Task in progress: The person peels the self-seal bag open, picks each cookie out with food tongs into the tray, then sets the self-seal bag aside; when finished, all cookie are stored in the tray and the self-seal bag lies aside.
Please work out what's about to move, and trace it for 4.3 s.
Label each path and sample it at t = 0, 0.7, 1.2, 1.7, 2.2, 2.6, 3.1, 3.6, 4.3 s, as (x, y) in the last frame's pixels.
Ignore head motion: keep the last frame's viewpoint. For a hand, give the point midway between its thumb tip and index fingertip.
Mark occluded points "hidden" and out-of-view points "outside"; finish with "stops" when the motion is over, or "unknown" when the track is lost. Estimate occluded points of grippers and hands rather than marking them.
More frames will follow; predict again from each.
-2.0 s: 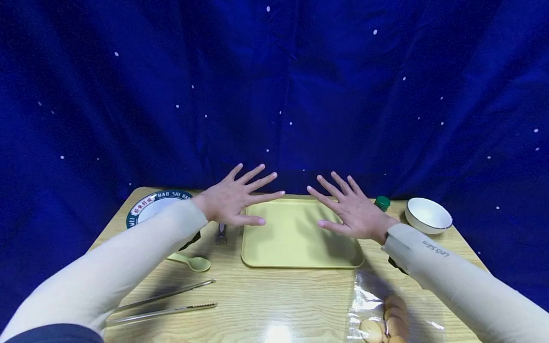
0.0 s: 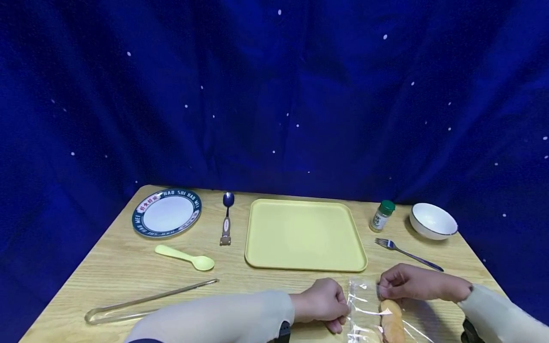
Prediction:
clear self-seal bag of cookies: (388, 320) (324, 322) (320, 324) (319, 327) (319, 326) (318, 327) (317, 325) stops
golden round cookie: (389, 307) (328, 315) hidden hidden hidden hidden hidden hidden hidden
left hand: (342, 308) (282, 323) (277, 304) (283, 294) (284, 290) (273, 289) (275, 311) (267, 322) (265, 337)
right hand: (379, 290) (322, 295) (299, 294) (292, 290) (291, 288) (294, 288) (294, 287) (294, 287) (316, 290)

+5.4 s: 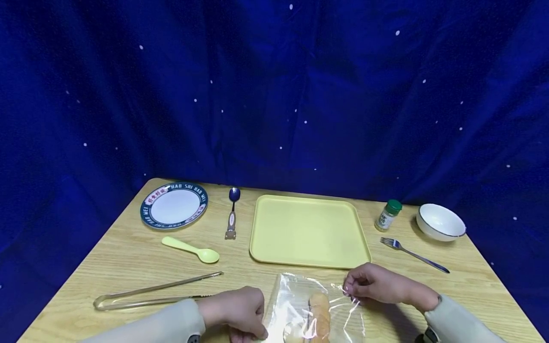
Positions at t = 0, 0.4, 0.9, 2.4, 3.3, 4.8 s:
pale round cookie: (293, 333) (292, 330) (291, 329) (290, 329) (296, 318) (295, 313)
golden round cookie: (319, 300) (316, 298) (316, 297) (315, 297) (316, 285) (314, 281)
left hand: (259, 327) (274, 302) (279, 302) (289, 298) (288, 287) (164, 293)
right hand: (346, 287) (344, 285) (342, 284) (320, 302) (330, 274) (328, 272)

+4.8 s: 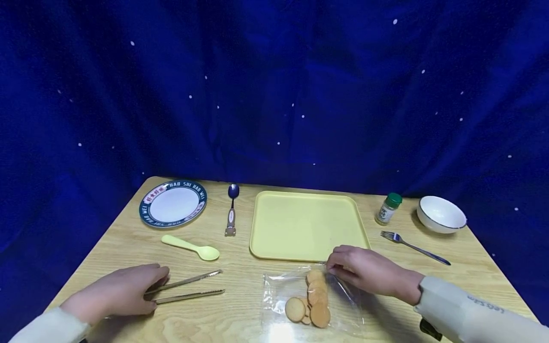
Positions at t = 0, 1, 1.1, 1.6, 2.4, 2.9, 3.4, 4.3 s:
metal food tongs: (160, 293) (223, 293) (229, 294) (237, 300) (235, 301) (232, 302) stops
left hand: (165, 292) (227, 294) (231, 293) (240, 296) (241, 299) (236, 301) stops

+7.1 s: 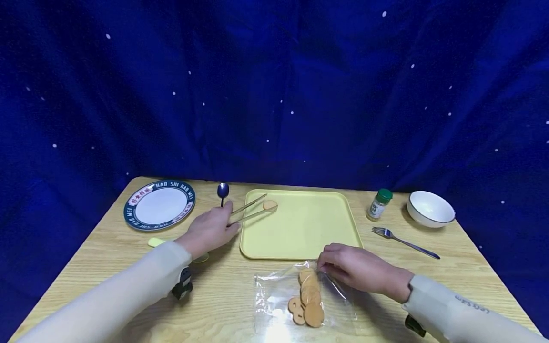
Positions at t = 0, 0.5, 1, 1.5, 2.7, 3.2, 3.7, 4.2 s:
metal food tongs: (234, 217) (198, 251) (198, 293) (240, 294) (248, 294) (241, 291) (197, 289) (179, 259)
browned round cookie: (310, 287) (310, 287) (310, 287) (310, 287) (315, 290) (313, 291) (268, 283) (245, 241)
left hand: (238, 214) (203, 253) (200, 293) (240, 293) (247, 292) (241, 291) (199, 291) (183, 263)

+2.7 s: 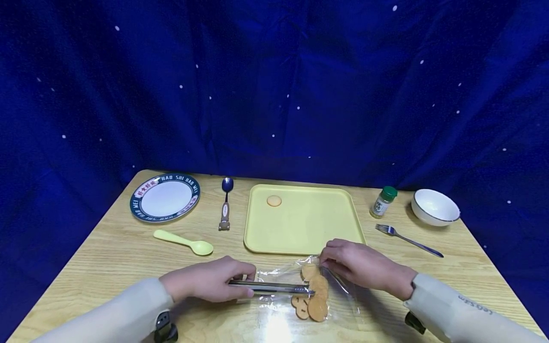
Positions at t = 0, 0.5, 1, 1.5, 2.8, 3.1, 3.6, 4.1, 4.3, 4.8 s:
metal food tongs: (252, 287) (245, 284) (202, 280) (184, 251) (266, 209) (265, 209) (257, 213) (207, 247) (193, 268) (228, 281)
browned round cookie: (318, 285) (316, 286) (272, 276) (250, 235) (301, 201) stops
left hand: (251, 285) (245, 284) (204, 282) (188, 255) (264, 209) (263, 209) (257, 214) (212, 251) (196, 272) (232, 282)

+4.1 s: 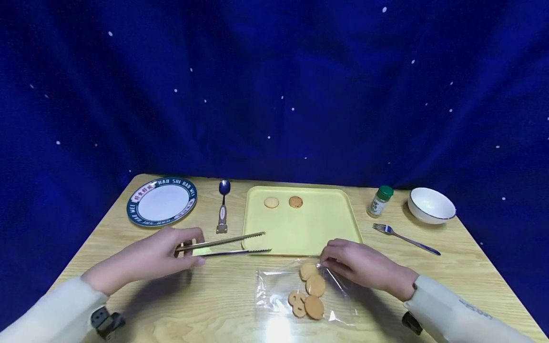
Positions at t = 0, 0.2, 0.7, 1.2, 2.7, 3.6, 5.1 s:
metal food tongs: (204, 250) (190, 271) (226, 283) (249, 281) (228, 281) (210, 228) (295, 200)
golden round cookie: (308, 272) (308, 272) (308, 272) (309, 268) (288, 272) (265, 218) (323, 197)
left hand: (209, 254) (193, 275) (230, 285) (252, 285) (232, 283) (213, 232) (288, 202)

